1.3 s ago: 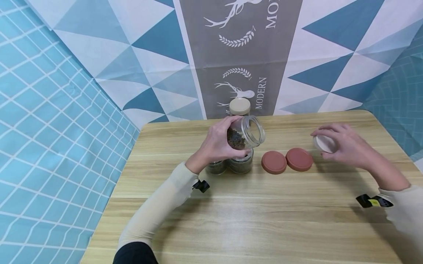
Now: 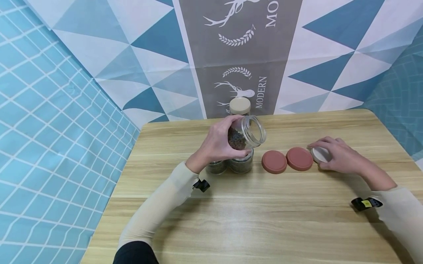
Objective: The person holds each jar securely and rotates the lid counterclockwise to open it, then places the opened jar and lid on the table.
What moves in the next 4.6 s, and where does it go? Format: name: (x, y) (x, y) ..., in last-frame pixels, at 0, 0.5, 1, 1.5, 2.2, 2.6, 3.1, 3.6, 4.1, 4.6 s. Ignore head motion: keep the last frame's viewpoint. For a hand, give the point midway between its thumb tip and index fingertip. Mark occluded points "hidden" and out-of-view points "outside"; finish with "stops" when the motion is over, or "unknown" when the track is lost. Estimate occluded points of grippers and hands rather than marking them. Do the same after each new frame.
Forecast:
open glass spice jar: (247, 133) (246, 132) (239, 131) (221, 131) (191, 132) (177, 131) (174, 135) (175, 137) (181, 144) (184, 150)
left hand: (244, 134) (243, 133) (236, 133) (219, 132) (190, 132) (177, 131) (174, 131) (175, 132) (180, 143) (183, 150)

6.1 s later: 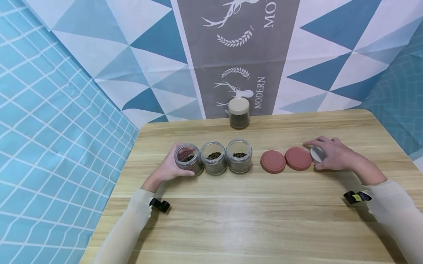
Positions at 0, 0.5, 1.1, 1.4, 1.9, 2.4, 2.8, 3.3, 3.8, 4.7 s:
left hand: (187, 161) (186, 157) (187, 144) (187, 142) (184, 139) (184, 139) (185, 139) (185, 140) stops
right hand: (310, 157) (309, 157) (308, 157) (307, 155) (304, 141) (294, 132) (287, 129) (271, 123) (258, 110) (228, 99)

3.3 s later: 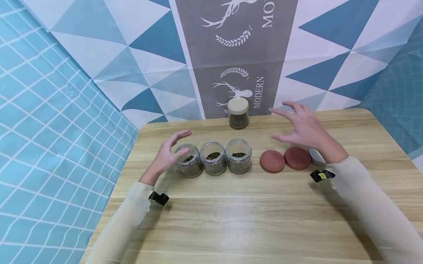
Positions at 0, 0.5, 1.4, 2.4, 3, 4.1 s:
right hand: (270, 123) (257, 110) (227, 99) (223, 108) (224, 112) (225, 112)

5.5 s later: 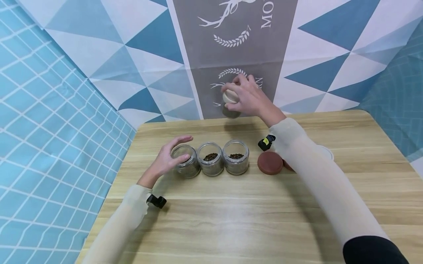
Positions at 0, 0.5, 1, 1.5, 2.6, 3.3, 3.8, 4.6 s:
glass jar with dark contents: (231, 108) (233, 109) (236, 110) (237, 111) (244, 135) (246, 137) (247, 139) (241, 142)
beige jar lid: (233, 95) (237, 98) (245, 103) (249, 105) (263, 131) (266, 135) (268, 136) (262, 139)
left hand: (186, 147) (186, 146) (185, 147) (186, 147) (187, 147) (187, 136) (202, 138) (227, 141)
right hand: (221, 97) (225, 100) (233, 104) (235, 107) (250, 134) (254, 138) (256, 140) (250, 143)

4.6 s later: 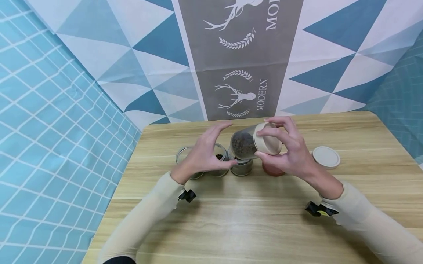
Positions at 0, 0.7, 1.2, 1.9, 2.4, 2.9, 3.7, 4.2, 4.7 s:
beige jar lid: (268, 139) (261, 142) (259, 140) stops
left hand: (232, 142) (248, 145) (246, 144) stops
right hand: (255, 144) (249, 146) (247, 144) (252, 132) (248, 139) (248, 147) (256, 126) (248, 135) (247, 138)

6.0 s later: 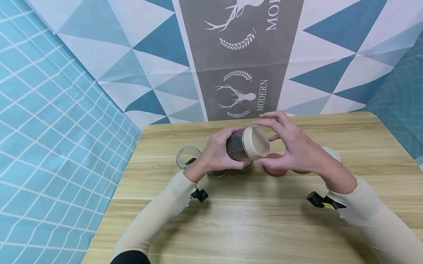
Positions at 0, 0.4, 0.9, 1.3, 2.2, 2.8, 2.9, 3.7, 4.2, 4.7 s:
right hand: (253, 142) (252, 135) (247, 141) (249, 149) (253, 137) (247, 140) (247, 140) (251, 149) (251, 134) (247, 139)

